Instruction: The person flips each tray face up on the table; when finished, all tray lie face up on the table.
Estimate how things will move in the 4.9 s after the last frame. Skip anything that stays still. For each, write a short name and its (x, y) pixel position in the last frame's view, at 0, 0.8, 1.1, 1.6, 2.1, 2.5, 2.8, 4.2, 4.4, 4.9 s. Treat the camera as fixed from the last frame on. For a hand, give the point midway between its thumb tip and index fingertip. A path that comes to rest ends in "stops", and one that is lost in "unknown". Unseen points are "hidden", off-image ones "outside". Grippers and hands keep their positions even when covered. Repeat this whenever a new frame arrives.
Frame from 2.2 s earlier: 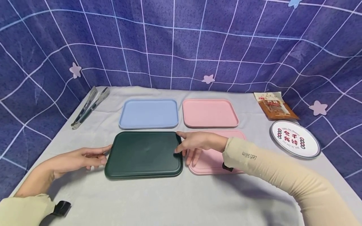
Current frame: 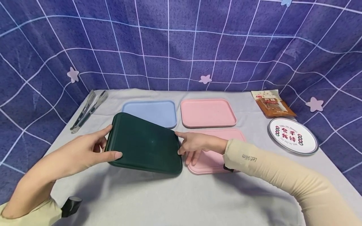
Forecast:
dark green tray: (146, 144) (148, 143) (148, 142) (149, 141) (156, 139) (172, 133) (186, 131) (150, 138) (146, 140) (142, 148)
left hand: (113, 138) (123, 135) (123, 137) (126, 140) (126, 130) (125, 130) (128, 133) (104, 137) (99, 139) (96, 147)
right hand: (172, 142) (127, 114) (119, 116) (117, 116) (129, 109) (152, 100) (177, 92) (182, 118) (179, 123) (176, 136)

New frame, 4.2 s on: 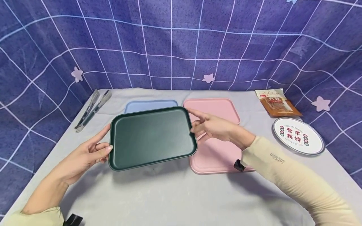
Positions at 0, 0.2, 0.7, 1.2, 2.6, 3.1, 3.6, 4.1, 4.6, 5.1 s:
dark green tray: (153, 137) (149, 140) (144, 148) (142, 150) (146, 152) stops
left hand: (107, 136) (103, 138) (99, 146) (101, 147) (110, 149) (111, 149) (111, 148) (112, 148) (113, 147) (123, 132)
right hand: (184, 118) (182, 123) (179, 136) (177, 142) (177, 144) (176, 145) (176, 145) (176, 145) (177, 145) (199, 133)

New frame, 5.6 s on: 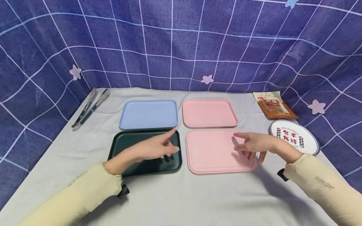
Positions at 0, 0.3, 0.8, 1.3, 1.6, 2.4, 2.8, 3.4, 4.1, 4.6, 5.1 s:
pink tray: (220, 151) (220, 151) (220, 151) (220, 149) (220, 148) (221, 144) (223, 142) (224, 140) (226, 139) (226, 138) (226, 136)
left hand: (174, 138) (186, 147) (186, 153) (185, 151) (185, 148) (191, 138) (195, 132) (198, 130) (203, 128) (203, 125) (204, 124)
right hand: (230, 142) (239, 142) (241, 142) (243, 143) (244, 144) (245, 144) (245, 143) (245, 143) (245, 143) (244, 143) (225, 118)

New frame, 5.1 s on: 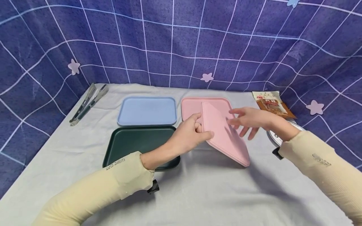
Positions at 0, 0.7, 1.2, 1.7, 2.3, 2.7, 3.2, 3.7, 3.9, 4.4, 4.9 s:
pink tray: (225, 134) (228, 135) (229, 135) (234, 135) (245, 131) (258, 128) (269, 125) (254, 118) (247, 118) (233, 122) (225, 128)
left hand: (203, 122) (208, 122) (207, 122) (216, 123) (211, 135) (210, 137) (210, 140) (205, 130) (199, 126) (188, 123) (184, 126)
right hand: (224, 117) (204, 109) (206, 109) (212, 106) (224, 97) (245, 94) (271, 88) (274, 85) (270, 91) (259, 104) (254, 118)

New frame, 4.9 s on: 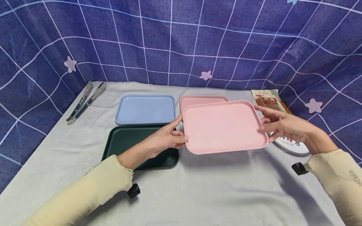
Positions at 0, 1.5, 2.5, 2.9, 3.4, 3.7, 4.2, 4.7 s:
pink tray: (225, 127) (217, 143) (217, 144) (216, 144) (216, 144) (216, 144) (216, 144) hidden
left hand: (182, 125) (182, 136) (182, 138) stops
right hand: (253, 117) (242, 139) stops

